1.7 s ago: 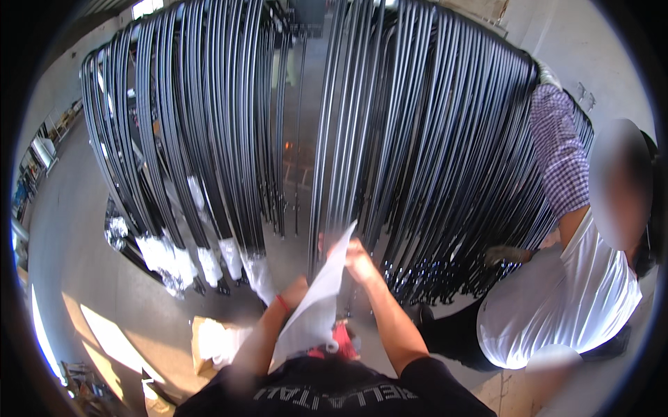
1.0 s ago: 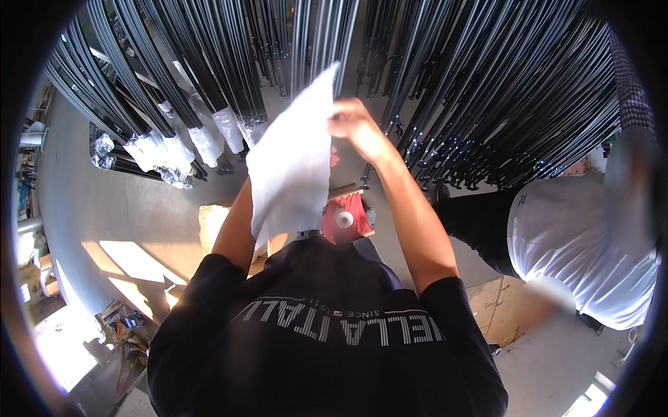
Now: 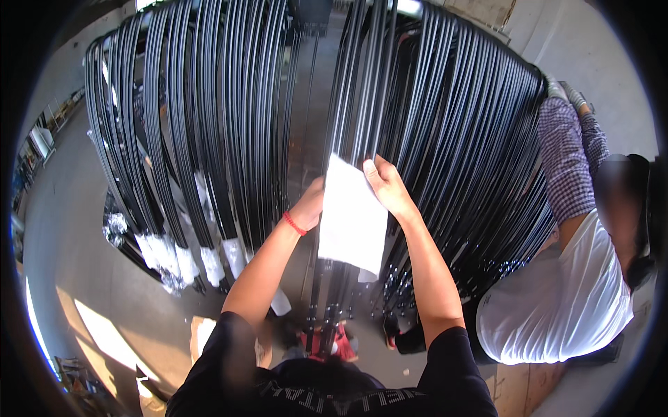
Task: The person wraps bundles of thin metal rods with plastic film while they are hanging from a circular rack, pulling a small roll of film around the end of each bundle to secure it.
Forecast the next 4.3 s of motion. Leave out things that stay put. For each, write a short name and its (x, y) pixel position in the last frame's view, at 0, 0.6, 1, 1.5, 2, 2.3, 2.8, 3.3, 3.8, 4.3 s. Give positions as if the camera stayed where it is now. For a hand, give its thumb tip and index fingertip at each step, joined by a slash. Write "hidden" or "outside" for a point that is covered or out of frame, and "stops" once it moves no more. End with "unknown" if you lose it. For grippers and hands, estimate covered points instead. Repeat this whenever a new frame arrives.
white foam wrapping sheet: (352, 219) (355, 149) (336, 151) (354, 188) (346, 295) (344, 327) (339, 325) (335, 315) (352, 250) (345, 266)
bundle of black metal rods: (357, 120) (366, 75) (345, 68) (315, 205) (323, 230) (322, 242) (319, 236) (315, 200) (318, 141) (320, 154)
single bent black metal rod: hidden hidden hidden hidden hidden (354, 241) (336, 238) (348, 203) (399, 143) (396, 156)
left hand: (344, 186)/(354, 182) (351, 115)/(360, 106) (330, 126)/(338, 121) (312, 226)/(317, 227) (321, 276)/(323, 270) (325, 285)/(330, 280) (322, 290)/(323, 283) (313, 293)/(310, 288) (315, 294)/(320, 286) (314, 290)/(317, 284)
right hand: (362, 161)/(360, 169) (369, 91)/(365, 103) (340, 84)/(362, 86) (332, 100)/(335, 110) (331, 240)/(342, 232) (342, 278)/(346, 277) (326, 282)/(325, 279) (329, 263)/(336, 274) (390, 186)/(384, 203) (382, 195)/(383, 219)

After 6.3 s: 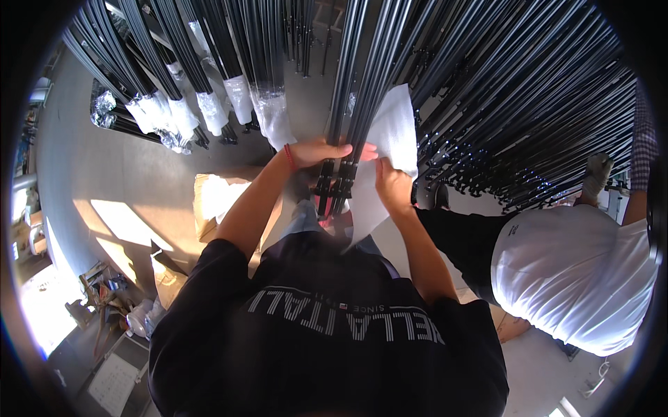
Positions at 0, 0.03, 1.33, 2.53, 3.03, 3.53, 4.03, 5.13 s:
white foam wrapping sheet: (386, 151) (386, 152) (350, 118) (313, 94) (380, 129) (349, 135) (407, 165) (353, 128)
bundle of black metal rods: (360, 78) (360, 81) outside outside outside outside outside outside
left hand: (357, 147)/(376, 148) (358, 147)/(376, 147) (338, 105)/(342, 94) (288, 96)/(295, 86) (291, 78)/(303, 89) (305, 60)/(319, 58) (304, 57)/(314, 53) (359, 68)/(364, 69)
right hand: (380, 162)/(380, 163) (378, 162)/(378, 164) (343, 53)/(343, 54) (351, 26)/(350, 37) (376, 47)/(369, 45) (379, 37)/(369, 62) (382, 49)/(366, 49) (369, 55)/(367, 48)

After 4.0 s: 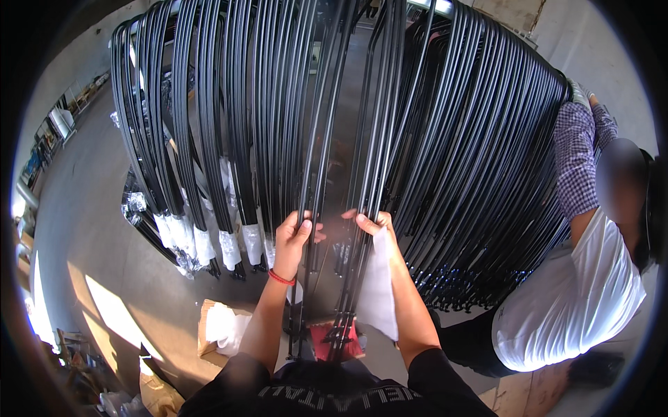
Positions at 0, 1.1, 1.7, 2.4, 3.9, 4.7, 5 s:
white foam wrapping sheet: (378, 287) (341, 268) (341, 265) (321, 240) (331, 164) (330, 209) (322, 228)
bundle of black metal rods: (344, 167) (358, 156) (361, 145) (355, 135) (288, 166) (280, 190) (301, 164)
single bent black metal rod: hidden hidden hidden (375, 134) (376, 93) (381, 138) (375, 159)
left hand: (309, 220)/(314, 216) (343, 225)/(346, 225) (344, 226)/(349, 229) (328, 230)/(331, 221) (297, 219)/(294, 231) (279, 211)/(283, 231) (306, 215)/(306, 217)
right hand: (356, 213)/(346, 214) (349, 215)/(348, 210) (357, 210)/(363, 225) (359, 190)/(370, 193) (369, 89)/(368, 108) (377, 133)/(376, 157) (369, 155)/(369, 168)

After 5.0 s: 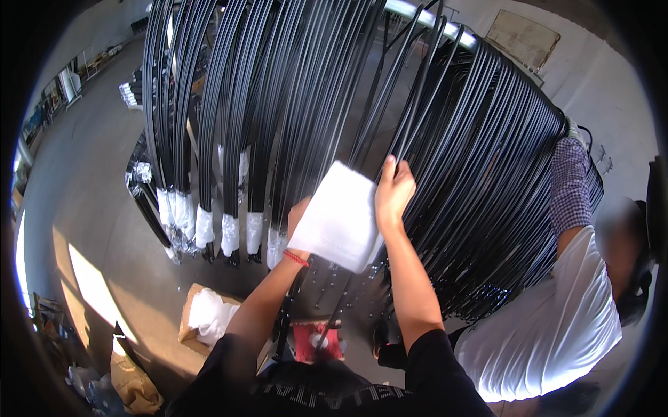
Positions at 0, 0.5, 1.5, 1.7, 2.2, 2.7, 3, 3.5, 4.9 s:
white foam wrapping sheet: (339, 219) (348, 203) (323, 201) (326, 211) (364, 204) (394, 187) (411, 195) (395, 203) (345, 205)
bundle of black metal rods: (327, 156) (325, 150) (330, 136) (329, 137) (313, 154) (317, 156) (342, 168) (368, 166) (367, 116)
single bent black metal rod: (397, 162) (403, 148) (355, 134) (358, 142) (360, 140) (373, 131) (395, 144) (412, 143) (395, 106)
left hand: (324, 205)/(322, 208) (304, 206)/(305, 220) (300, 216)/(295, 204) (305, 215)/(304, 206) (301, 199)/(299, 217) (306, 198)/(307, 216) (341, 208)/(346, 215) (381, 222)/(360, 195) (365, 166)/(360, 166)
right hand: (393, 157)/(389, 169) (399, 142)/(396, 160) (350, 133)/(354, 137) (348, 144)/(361, 140) (345, 133)/(343, 143) (382, 126)/(371, 150) (395, 125)/(394, 151) (411, 144)/(405, 165) (392, 102)/(386, 112)

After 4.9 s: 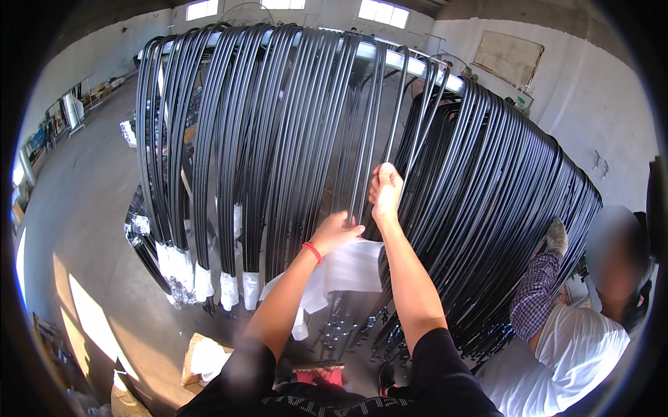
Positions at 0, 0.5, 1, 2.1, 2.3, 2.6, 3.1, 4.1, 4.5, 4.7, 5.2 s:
white foam wrapping sheet: (339, 268) (330, 269) (301, 263) (309, 289) (327, 295) (336, 305) (338, 293) (336, 297) (342, 295) (343, 294) (334, 302)
bundle of black metal rods: (358, 177) (342, 184) (323, 181) (338, 199) (350, 202) (378, 209) (364, 202) (372, 216) (377, 213) (372, 225) (364, 241)
single bent black metal rod: (385, 167) (450, 57) (443, 121) hidden hidden hidden hidden hidden hidden hidden hidden
left hand: (358, 229)/(353, 228) (340, 227)/(337, 228) (313, 224)/(314, 222) (337, 252)/(335, 243) (348, 254)/(348, 245) (362, 265)/(366, 255) (355, 250)/(354, 242) (364, 254)/(362, 251) (363, 254)/(363, 251) (364, 253)/(361, 250) (361, 266)/(361, 265)
right hand: (383, 162)/(376, 173) (459, 28)/(446, 40) outside (365, 193)/(390, 180) (375, 210)/(398, 199) (391, 207)/(403, 195) (375, 215)/(381, 204) (376, 235)/(374, 234) (376, 250)/(378, 240) (375, 253)/(380, 248) (365, 278)/(367, 275)

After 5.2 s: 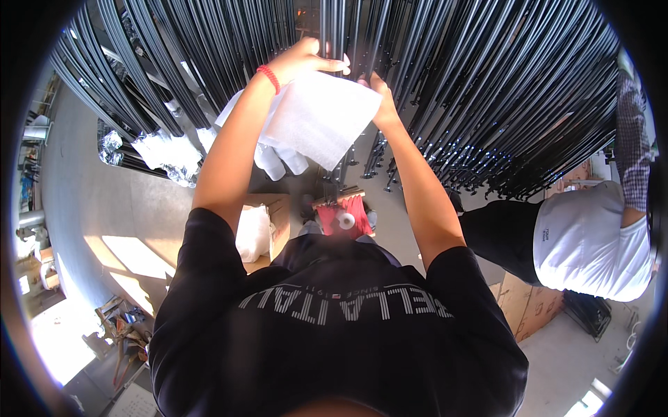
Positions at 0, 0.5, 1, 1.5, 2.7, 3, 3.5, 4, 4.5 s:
white foam wrapping sheet: (313, 118) (305, 109) (315, 105) (308, 117) (305, 120) (310, 123) (306, 123) (300, 145) (300, 217)
bundle of black metal rods: (336, 31) (321, 21) (335, 25) (331, 13) outside outside outside (327, 33) (325, 70)
left hand: (341, 65)/(342, 64) (333, 62)/(337, 57) (335, 63)/(334, 61) (338, 70)/(339, 64) (335, 75)/(338, 73) (337, 77)/(337, 76) (331, 74)/(332, 69) (330, 97)/(332, 91) (325, 178)/(313, 166)
right hand: (357, 82)/(360, 79) (349, 90)/(349, 75) (355, 127)/(355, 126) (368, 39)/(368, 25) unknown

